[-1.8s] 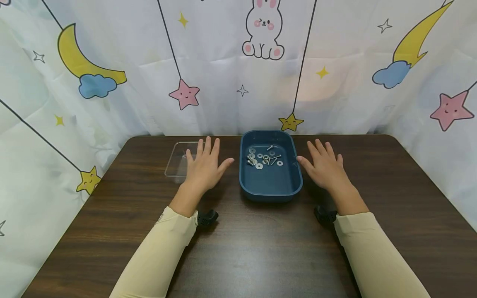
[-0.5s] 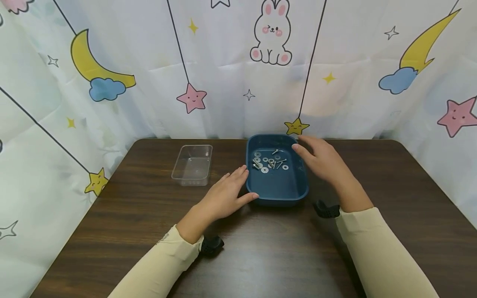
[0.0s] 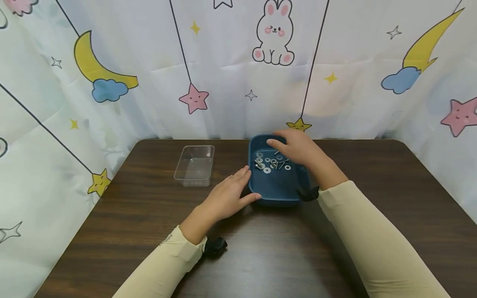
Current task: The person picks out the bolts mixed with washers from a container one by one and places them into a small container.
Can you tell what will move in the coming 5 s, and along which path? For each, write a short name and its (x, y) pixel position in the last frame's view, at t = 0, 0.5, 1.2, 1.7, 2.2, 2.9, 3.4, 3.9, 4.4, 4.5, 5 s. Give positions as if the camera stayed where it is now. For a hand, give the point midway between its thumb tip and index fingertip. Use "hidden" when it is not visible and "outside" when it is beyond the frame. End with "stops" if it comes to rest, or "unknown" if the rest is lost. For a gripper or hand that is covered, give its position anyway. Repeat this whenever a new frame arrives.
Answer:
silver bolt: (259, 165) (259, 165) (259, 165) (260, 162) (259, 159) (259, 153) (256, 152) (257, 153) (256, 151) stops
right hand: (272, 138) (261, 158) (258, 167) (260, 170) (261, 165) (261, 156) (259, 154) stops

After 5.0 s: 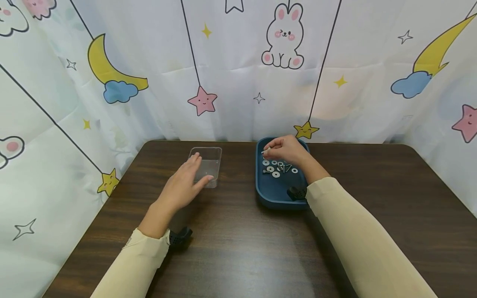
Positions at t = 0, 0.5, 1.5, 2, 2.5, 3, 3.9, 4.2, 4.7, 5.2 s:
silver bolt: (264, 151) (258, 150) (210, 166) (211, 173) (214, 178) hidden hidden hidden hidden hidden
small clear plastic container: (203, 166) (203, 166) (204, 167) (210, 169) (218, 171) stops
left hand: (208, 168) (193, 170) (194, 172) (200, 175) (206, 178) stops
right hand: (265, 153) (259, 152) (210, 167) (210, 175) (212, 181) stops

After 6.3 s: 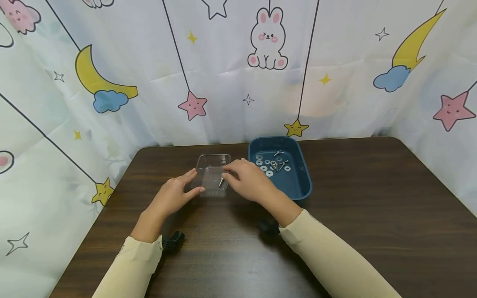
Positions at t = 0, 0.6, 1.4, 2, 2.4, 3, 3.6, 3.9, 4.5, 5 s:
silver bolt: (260, 171) (260, 171) (260, 171) (260, 171) (260, 171) (259, 171) (261, 176) (263, 179) (265, 184) (266, 183)
left hand: (201, 181) (201, 180) (243, 179) (261, 184) (260, 185) unknown
right hand: (223, 173) (259, 164) (272, 167) (269, 168) (261, 174) (259, 180) (261, 184) (263, 186) stops

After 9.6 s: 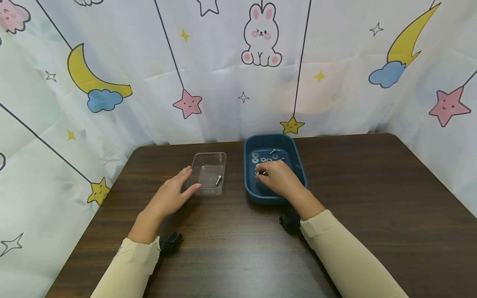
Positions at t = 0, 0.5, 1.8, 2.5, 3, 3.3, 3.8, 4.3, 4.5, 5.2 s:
silver bolt: (261, 173) (256, 167) (208, 182) (210, 182) hidden hidden hidden (216, 167) stops
right hand: (256, 175) (253, 169) (205, 186) (206, 186) (208, 188) (209, 188) (209, 188) (209, 188) (209, 188) (222, 183)

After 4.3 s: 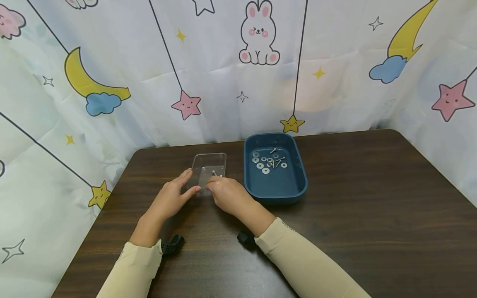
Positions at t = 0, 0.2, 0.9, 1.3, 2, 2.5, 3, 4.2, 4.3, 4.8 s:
right hand: (209, 189) (209, 189) (221, 184) (257, 168) (274, 163) (275, 163) (274, 164) (268, 174) stops

